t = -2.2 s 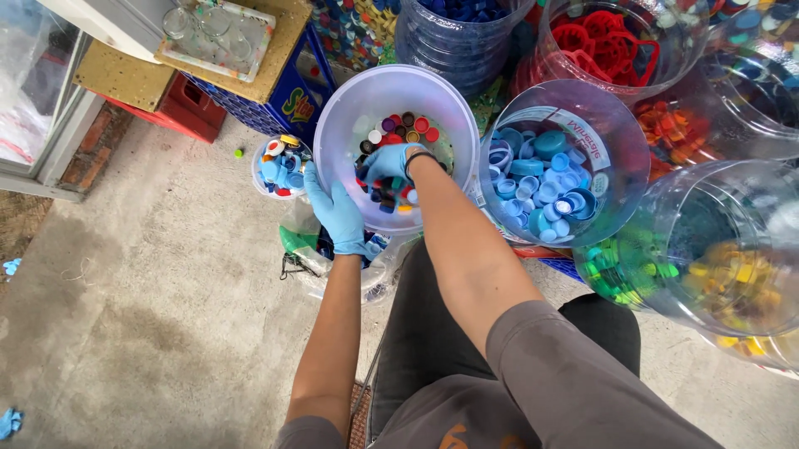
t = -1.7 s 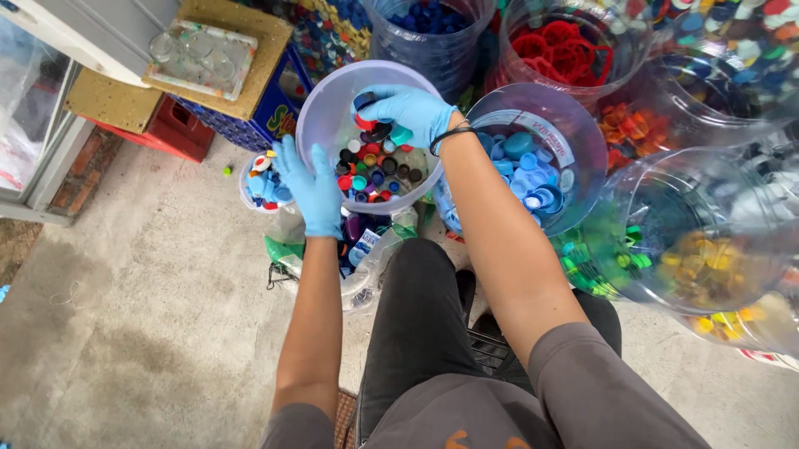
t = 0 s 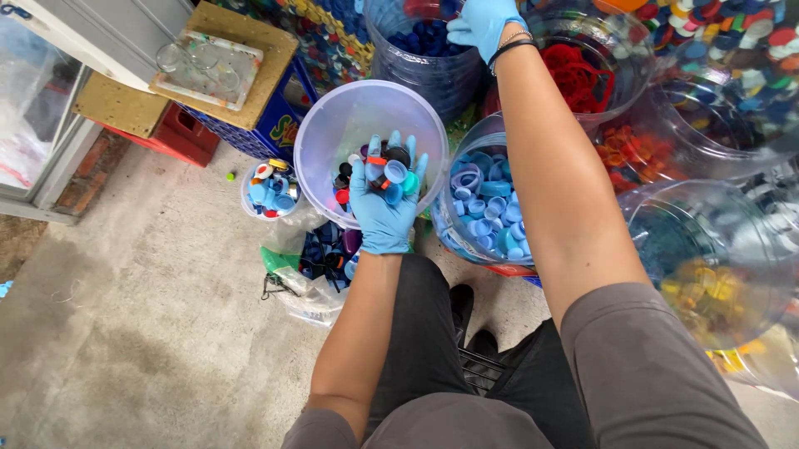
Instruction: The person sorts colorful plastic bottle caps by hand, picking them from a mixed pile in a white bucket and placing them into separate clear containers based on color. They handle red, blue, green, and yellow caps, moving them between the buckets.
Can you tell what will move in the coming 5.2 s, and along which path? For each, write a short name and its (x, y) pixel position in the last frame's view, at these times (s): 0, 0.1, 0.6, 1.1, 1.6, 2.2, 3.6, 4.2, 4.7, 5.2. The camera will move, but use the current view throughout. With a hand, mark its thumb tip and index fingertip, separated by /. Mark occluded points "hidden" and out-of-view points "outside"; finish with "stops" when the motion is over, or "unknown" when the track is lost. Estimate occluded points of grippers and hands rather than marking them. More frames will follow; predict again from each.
teal bottle cap: (409, 183) (409, 183) (414, 187) (405, 189) (404, 184) hidden (421, 191) (421, 197) (437, 206) (421, 197)
large black bottle cap: (397, 156) (396, 155) (402, 156) (403, 153) (403, 149) hidden (423, 152) (426, 160) (448, 168) (421, 161)
small black bottle cap: hidden hidden hidden hidden hidden hidden (406, 178) (412, 181) (431, 189) (409, 184)
orange-red bottle cap: (376, 161) (374, 159) (380, 156) (381, 156) (383, 157) hidden (402, 162) (404, 166) (425, 172) (399, 169)
red bottle cap: hidden hidden hidden hidden hidden hidden (397, 181) (402, 187) (420, 195) (397, 191)
left hand: (355, 160)/(377, 139) (354, 156)/(377, 136) (362, 155)/(380, 135) (354, 150)/(365, 152) (361, 148)/(371, 146) (381, 157)/(386, 158) (384, 152)/(399, 145) (391, 159)/(407, 152) (413, 167)/(429, 155) (380, 157)/(405, 149)
right hand: outside (441, 1)/outside (418, 165)/(389, 145) (395, 178)/(384, 156) (476, 170)/(481, 168) (381, 174)/(377, 155) (416, 207)/(412, 199) (524, 206)/(525, 195) (487, 208)/(484, 186) (428, 209)/(429, 182)

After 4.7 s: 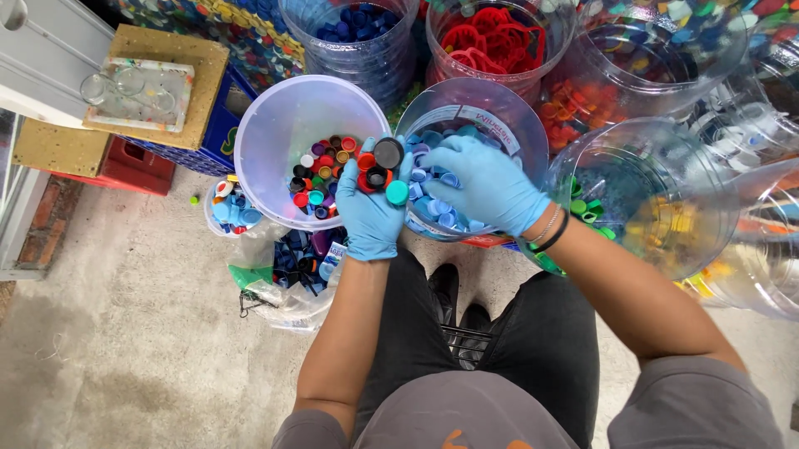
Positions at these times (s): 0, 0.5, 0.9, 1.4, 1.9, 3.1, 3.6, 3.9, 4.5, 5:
teal bottle cap: (397, 192) (375, 187) (363, 185) (601, 200) (582, 236) stops
large black bottle cap: (388, 152) (359, 150) (320, 151) (386, 152) (461, 181) (337, 201) (319, 203) (317, 166) hidden hidden
small black bottle cap: (376, 177) (353, 175) (319, 175) (376, 180) (444, 205) (370, 168) hidden hidden hidden hidden
orange-red bottle cap: (366, 161) (339, 162) (301, 167) (365, 163) (437, 186) (318, 216) (304, 213) (303, 212) (316, 201) (326, 193)
orange-red bottle cap: hidden hidden hidden (388, 180) (456, 207) (343, 227) (327, 221) (322, 222) (324, 212) hidden
red bottle cap: (366, 185) (342, 185) (308, 186) (364, 187) (431, 210) (325, 236) (310, 232) (305, 233) (317, 223) (329, 219)
left hand: (352, 158)/(367, 143) (316, 154)/(342, 141) (292, 166)/(303, 147) (350, 165)/(366, 141) (423, 181)/(443, 164) (301, 214)/(319, 190) (283, 210)/(301, 189) (282, 211)/(299, 187) (298, 198)/(309, 188) (309, 190)/(320, 187)
right hand: (430, 186)/(423, 165) (372, 197)/(367, 170) (357, 201)/(352, 175) (597, 216)/(615, 188) (642, 225)/(657, 193) (372, 182)/(369, 170) (328, 211)/(311, 198) (322, 190)/(308, 165) (331, 218)/(299, 194) (335, 207)/(334, 193)

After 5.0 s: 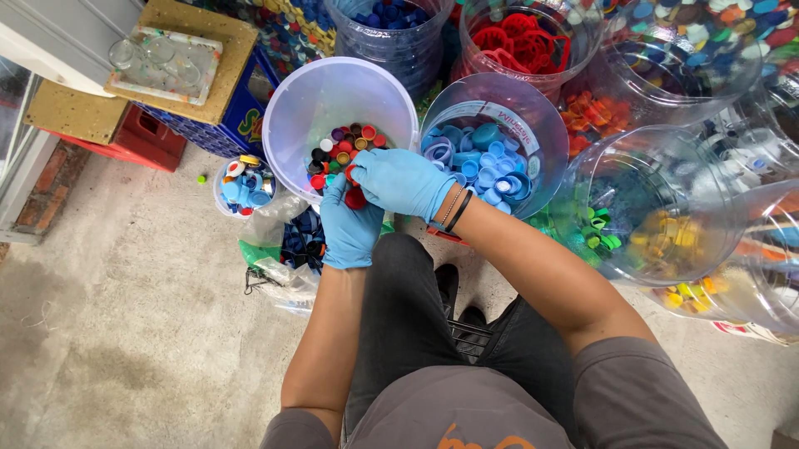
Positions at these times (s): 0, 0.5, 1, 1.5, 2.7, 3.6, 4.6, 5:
orange-red bottle cap: (353, 173) (427, 143) (520, 104) hidden hidden hidden hidden hidden
red bottle cap: (355, 198) (382, 189) (433, 182) (461, 177) (538, 43) hidden hidden hidden
red bottle cap: hidden hidden (456, 155) (471, 164) hidden hidden hidden hidden
left hand: (339, 167)/(349, 166) (371, 155)/(384, 157) (428, 152)/(450, 137) (456, 149)/(476, 142) (356, 155)/(387, 139) (288, 197)/(255, 163) (283, 198)/(258, 168) (282, 194)/(254, 165)
right hand: (361, 188)/(361, 174) (384, 169)/(382, 163) (521, 113)/(522, 97) (698, 59)/(721, 37) (540, 40)/(534, 27) (320, 137)/(332, 118) (313, 182)/(325, 169) (317, 187)/(321, 177)

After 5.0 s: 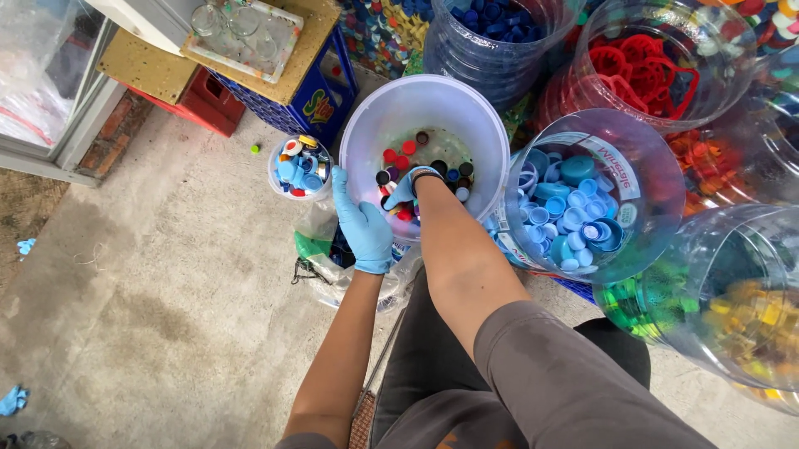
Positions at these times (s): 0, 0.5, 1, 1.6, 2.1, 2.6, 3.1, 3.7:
handful of mixed bottle caps: hidden hidden hidden hidden (411, 194) (438, 143) (448, 147) (440, 149)
left hand: (359, 204)/(338, 171) (358, 204)/(342, 169) (359, 200)/(345, 166) (360, 209)/(346, 174) (358, 205)/(347, 172) (402, 168)/(370, 144) (412, 125)/(441, 105) (410, 141)/(429, 118)
right hand: (390, 195)/(393, 182) (395, 197)/(389, 179) (399, 154)/(419, 137) (388, 184)/(399, 175) (385, 202)/(395, 197) (411, 127)/(420, 127) (443, 115)/(439, 121) (449, 112)/(435, 116)

